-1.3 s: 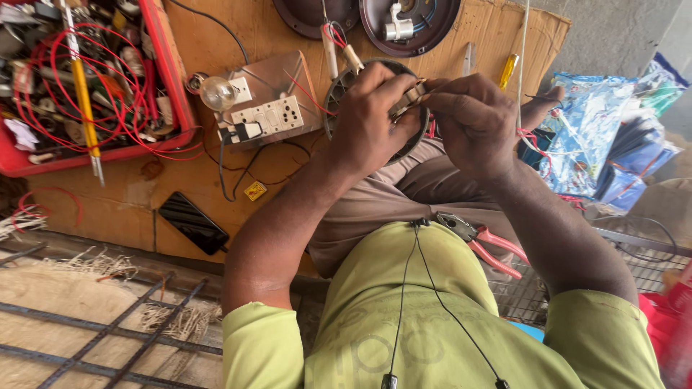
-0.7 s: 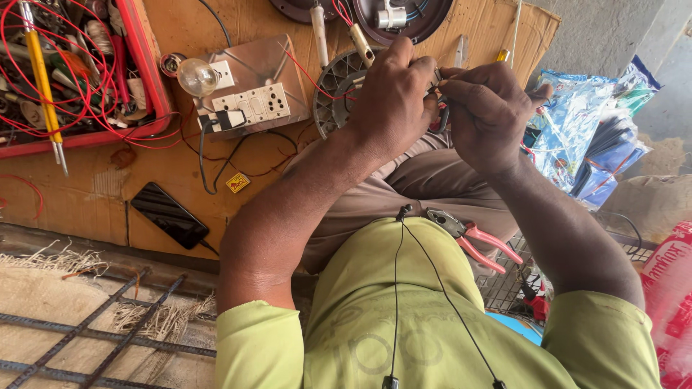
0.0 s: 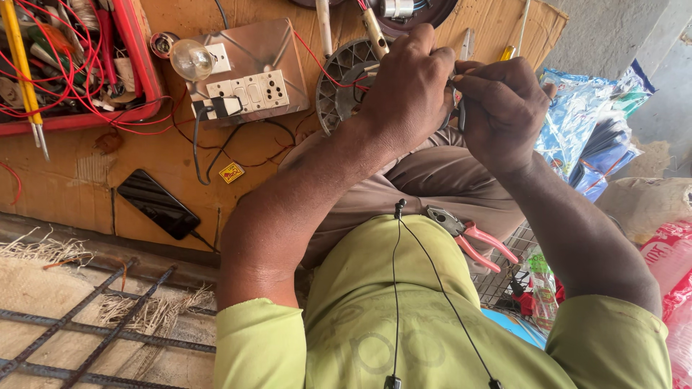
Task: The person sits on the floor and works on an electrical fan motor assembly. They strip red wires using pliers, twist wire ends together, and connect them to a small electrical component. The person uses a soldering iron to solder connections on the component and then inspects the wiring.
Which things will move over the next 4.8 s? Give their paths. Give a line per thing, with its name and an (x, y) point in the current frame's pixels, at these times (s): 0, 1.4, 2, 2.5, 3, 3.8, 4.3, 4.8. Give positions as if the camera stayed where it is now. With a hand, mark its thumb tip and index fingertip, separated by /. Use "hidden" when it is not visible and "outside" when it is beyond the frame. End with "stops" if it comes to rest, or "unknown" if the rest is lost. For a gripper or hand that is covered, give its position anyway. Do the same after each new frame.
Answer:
copper-wound motor stator: hidden hidden hidden (441, 71) (444, 71) (422, 71) (410, 91) (398, 91)
small white wire sleeve: hidden hidden hidden hidden hidden (481, 73) (460, 93) (459, 117)
left hand: (445, 85)/(441, 70) (449, 84)/(445, 63) (445, 75)/(444, 57) (440, 84)/(435, 63) (446, 86)/(440, 64) (429, 82)/(441, 46) (412, 107)/(417, 69) (405, 112)/(400, 65)
right hand: (467, 82)/(459, 84) (468, 74)/(461, 76) (468, 68)/(461, 65) (465, 78)/(465, 68) (469, 74)/(461, 64) (496, 79)/(497, 66) (478, 117)/(485, 105) (472, 124)/(476, 117)

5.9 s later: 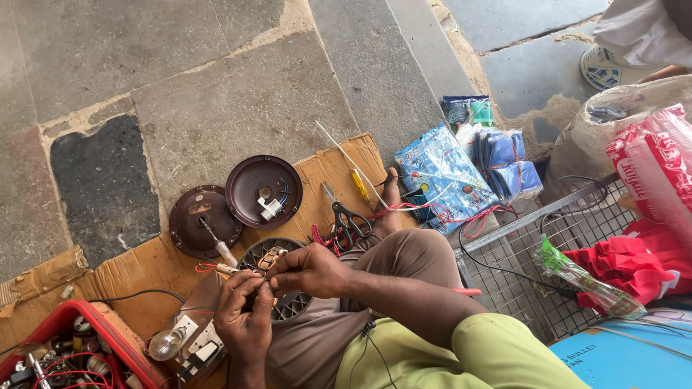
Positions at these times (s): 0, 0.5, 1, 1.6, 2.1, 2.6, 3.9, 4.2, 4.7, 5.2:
copper-wound motor stator: (263, 270) (269, 271) (262, 277) (259, 278) (266, 270) hidden (267, 272) (271, 268) (275, 265) (275, 262)
left hand: (265, 286)/(263, 280) (267, 284)/(264, 277) (259, 275)/(252, 270) (253, 287)/(251, 285) (266, 269)/(262, 266) unknown
right hand: (275, 281)/(268, 279) (270, 273)/(268, 274) (269, 276)/(262, 274) (278, 288)/(267, 282) (270, 299)/(260, 291) (277, 290)/(268, 283) (278, 291)/(266, 285) (278, 287)/(267, 285) (280, 287)/(269, 285) (283, 278)/(271, 271)

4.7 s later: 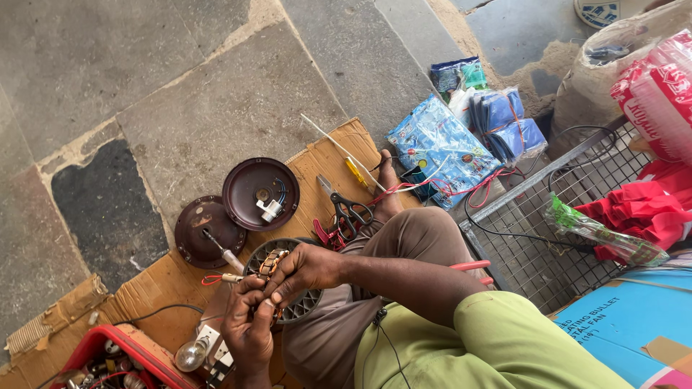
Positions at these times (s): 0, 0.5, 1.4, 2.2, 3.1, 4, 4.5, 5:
copper-wound motor stator: (271, 276) (270, 273) (256, 281) (261, 279) (269, 281) (257, 290) (264, 288) (266, 289)
small white wire sleeve: hidden hidden (278, 284) hidden (279, 284) (303, 250) (289, 263) (286, 270)
left hand: (268, 302)/(270, 302) (265, 291)/(264, 280) (268, 297)/(267, 296) (275, 299)/(266, 290) (278, 294)/(273, 287) (270, 298)/(243, 281) (277, 293)/(258, 278) (282, 293)/(260, 279)
right hand: (278, 297)/(268, 295) (282, 287)/(270, 281) (286, 279)/(279, 279) (290, 278)/(281, 277) (286, 281)/(278, 278) (310, 249)/(303, 246) (299, 264)/(294, 260) (295, 271)/(290, 267)

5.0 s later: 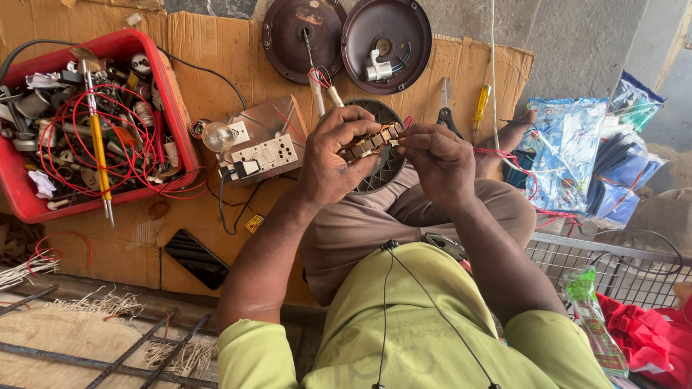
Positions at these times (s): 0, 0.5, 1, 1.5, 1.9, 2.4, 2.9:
right hand: (401, 150)/(403, 144) (403, 149)/(403, 142) (401, 151)/(401, 146) (400, 154)/(400, 150) (398, 153)/(396, 149) (392, 153)/(389, 147) (394, 152)/(386, 145)

